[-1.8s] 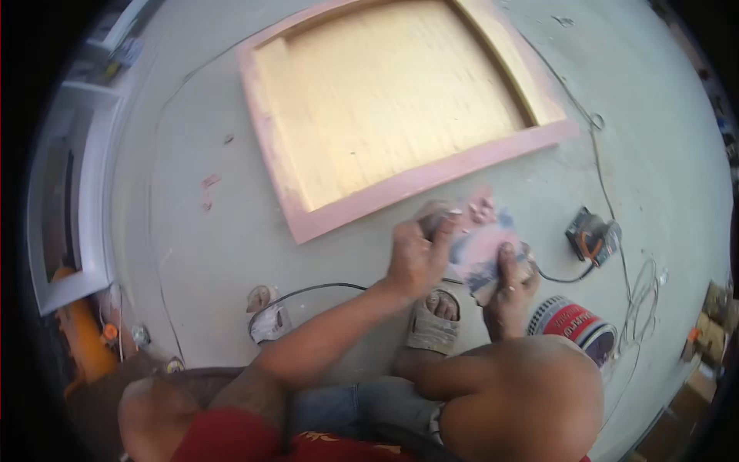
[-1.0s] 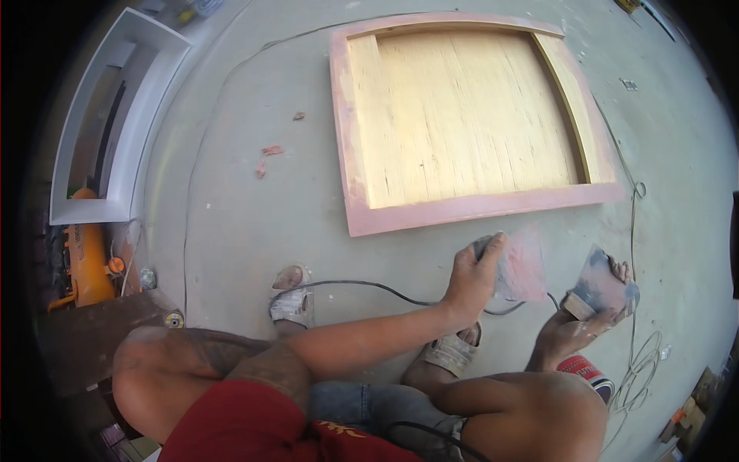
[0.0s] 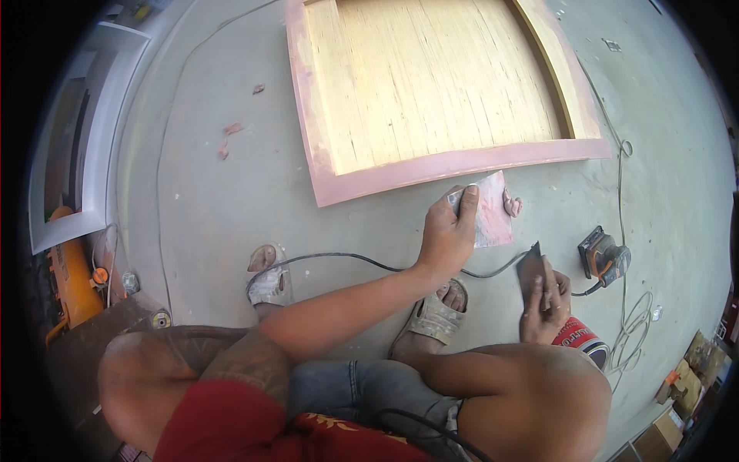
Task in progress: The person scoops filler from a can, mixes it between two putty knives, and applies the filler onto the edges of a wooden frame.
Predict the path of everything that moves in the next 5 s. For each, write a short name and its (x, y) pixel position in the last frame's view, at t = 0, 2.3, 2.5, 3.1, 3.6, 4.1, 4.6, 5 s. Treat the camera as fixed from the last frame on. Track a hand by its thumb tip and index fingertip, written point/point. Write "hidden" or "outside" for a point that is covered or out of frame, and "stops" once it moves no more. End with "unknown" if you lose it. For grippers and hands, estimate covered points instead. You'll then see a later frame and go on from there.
pink-stained putty knife with dark grip: (487, 211) (487, 199) (504, 212) (498, 210) (488, 206) (490, 219) (488, 223) (492, 247)
wide putty knife with wooden handle: (531, 273) (582, 242) (579, 236) (541, 241) (553, 230) (538, 236) (539, 232) (533, 222)
left hand: (480, 192)/(484, 210) (461, 173)/(482, 186) (483, 180)/(499, 185) (477, 178)/(478, 187) (466, 173)/(475, 179) (479, 191)/(472, 190) (482, 192)/(477, 195) (497, 228)/(480, 217)
right hand: (538, 279)/(545, 260) (609, 261)/(595, 229) (591, 257)/(588, 234) (558, 268)/(569, 233) (589, 250)/(573, 219) (571, 250)/(553, 213) (584, 241)/(558, 206) (579, 236)/(549, 201)

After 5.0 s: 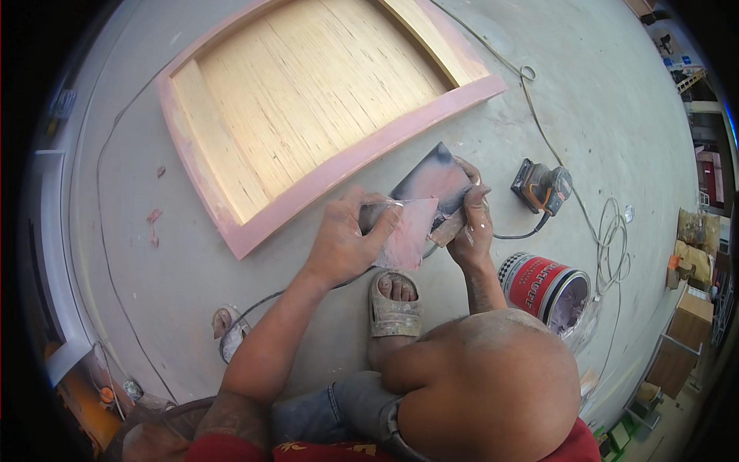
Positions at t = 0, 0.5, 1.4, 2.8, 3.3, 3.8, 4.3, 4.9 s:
pink-stained putty knife with dark grip: (402, 231) (407, 246) (375, 203) (382, 207) (384, 201) (399, 219) (246, 88) (163, 244)
wide putty knife with wooden handle: (436, 188) (426, 204) (436, 192) (432, 213) (433, 215) (421, 255) (474, 185) (423, 262)
left hand: (397, 211)/(380, 207) (404, 235)/(400, 227) (342, 192)/(349, 186) (386, 212)/(386, 203) (352, 177)/(359, 172) (394, 210)/(397, 222) (205, 58)/(247, 93) (142, 221)/(176, 218)
right hand: (489, 181)/(447, 159) (474, 193)/(429, 178) (457, 216)/(474, 174) (460, 197)/(451, 208) (447, 209)/(445, 215) (421, 229)/(413, 212) (494, 181)/(489, 179) (452, 245)/(441, 248)

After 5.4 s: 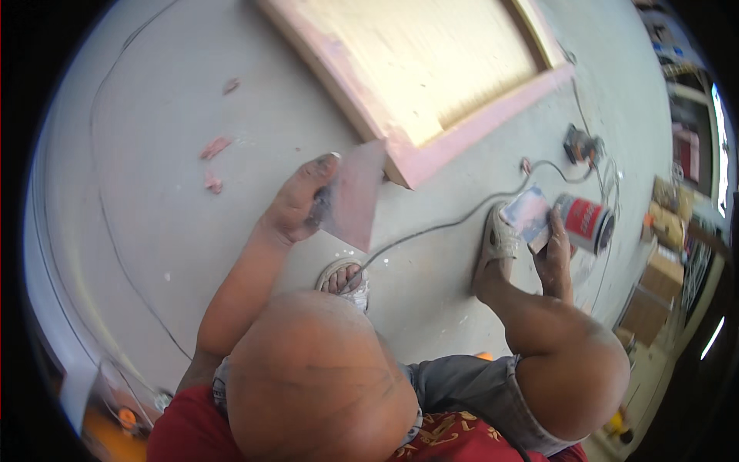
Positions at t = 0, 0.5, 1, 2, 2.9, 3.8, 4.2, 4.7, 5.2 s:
pink-stained putty knife with dark grip: (350, 196) (415, 197) (434, 260) (451, 285) (519, 224) (494, 242) (417, 249) stops
wide putty knife with wooden handle: (528, 216) (475, 290) (625, 258) hidden (648, 258) (518, 230) (556, 270) (565, 247) (562, 244)
left hand: (325, 155)/(360, 166) (387, 165)/(414, 175) (439, 249)/(425, 229) (462, 259)/(451, 253) (532, 195)/(522, 206) (498, 198)/(504, 193) (419, 199)/(435, 223) (419, 197)/(429, 217) (418, 200)/(432, 215)
right hand: (557, 211)/(539, 207) (504, 283)/(483, 282) (624, 260)/(618, 256) (584, 217)/(582, 214) (656, 283)/(653, 268) (508, 260)/(518, 240) (551, 277)/(561, 265) (564, 252)/(568, 247) (561, 248)/(564, 246)

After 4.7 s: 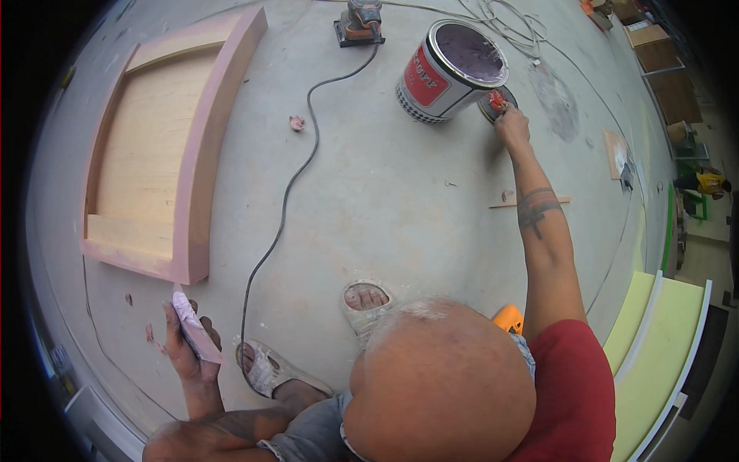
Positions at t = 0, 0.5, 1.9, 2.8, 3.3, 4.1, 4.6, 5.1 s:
pink-stained putty knife with dark grip: (195, 327) (202, 328) (234, 320) (214, 299) (231, 315) (203, 322) (226, 318) (201, 300)
wide putty knife with wooden handle: (500, 109) (496, 108) (246, 313) (264, 286) (251, 309) (254, 268) (244, 325) (263, 283)
left hand: (163, 306)/(184, 304) (168, 305)/(186, 301) (201, 308)/(228, 293) (185, 303)/(203, 286) (205, 305)/(231, 290) (173, 311)/(190, 296) (199, 305)/(227, 287) (170, 305)/(185, 285)
right hand: (503, 114)/(504, 105) (498, 114)/(502, 108) (265, 316)/(235, 320) (265, 281)/(273, 281) (286, 314)/(252, 324) (281, 287)/(248, 288) (267, 336)/(245, 347) (266, 276)/(267, 262)

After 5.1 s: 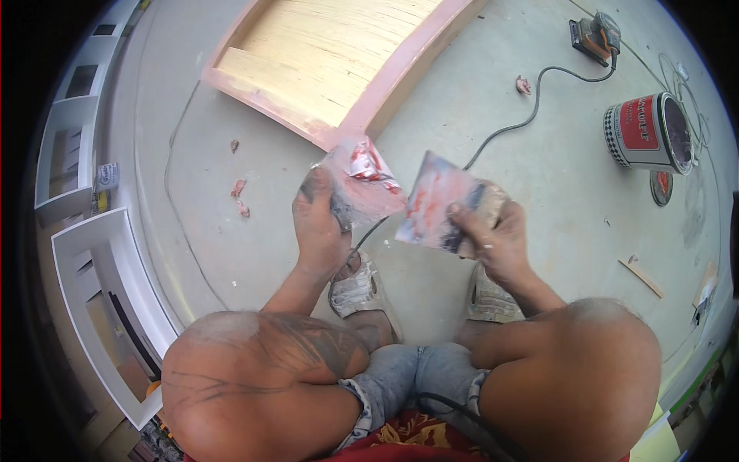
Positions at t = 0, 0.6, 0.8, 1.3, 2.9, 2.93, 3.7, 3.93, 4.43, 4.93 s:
pink-stained putty knife with dark grip: (360, 185) (373, 207) (372, 201) (371, 203) (375, 201) (369, 201) (376, 206) (361, 197) (407, 231) (375, 210)
wide putty knife with wooden handle: (447, 207) (416, 211) (447, 181) (433, 185) (426, 205) (429, 211) (410, 228) (442, 161) (450, 180) (447, 185)
left hand: (320, 170)/(345, 159) (344, 183)/(384, 182) (339, 178)/(368, 173) (333, 173)/(371, 166) (351, 182)/(367, 179) (354, 182)/(364, 179) (348, 180)/(386, 175) (328, 172)/(366, 161) (387, 197)/(395, 197) (343, 181)/(381, 174)
right hand: (459, 203)/(459, 188) (437, 241)/(408, 224) (461, 219)/(432, 194) (442, 220)/(423, 203) (446, 231)/(420, 208) (442, 233)/(416, 211) (429, 248)/(410, 227) (457, 183)/(439, 160) (455, 189)/(455, 193) (471, 208)/(439, 186)

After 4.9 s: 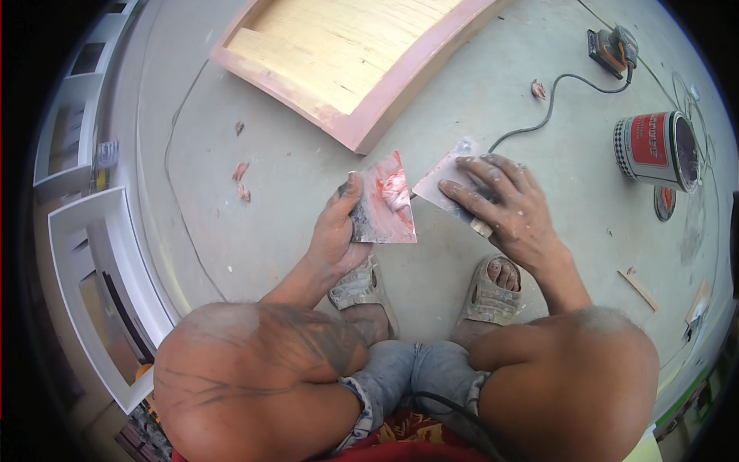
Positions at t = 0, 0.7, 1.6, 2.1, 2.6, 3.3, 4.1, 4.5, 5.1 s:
pink-stained putty knife with dark grip: (381, 203) (374, 199) (387, 176) (388, 198) (382, 194) (364, 191) (434, 218) (372, 158) (387, 186)
wide putty knife with wooden handle: (456, 182) (418, 193) (451, 203) (435, 199) (428, 195) (429, 198) (484, 155) (452, 194) (432, 210)
left hand: (350, 171)/(389, 167) (352, 170)/(382, 167) (356, 158)/(379, 160) (360, 165)/(398, 164) (358, 177)/(367, 178) (335, 161)/(377, 148) (412, 197)/(411, 203) (325, 145)/(352, 142) (359, 156)/(400, 155)
right hand: (479, 208)/(449, 183) (441, 233)/(416, 205) (455, 205)/(457, 213) (453, 234)/(430, 208) (459, 228)/(426, 209) (437, 233)/(417, 219) (495, 154)/(491, 162) (461, 199)/(463, 201) (456, 244)/(418, 234)

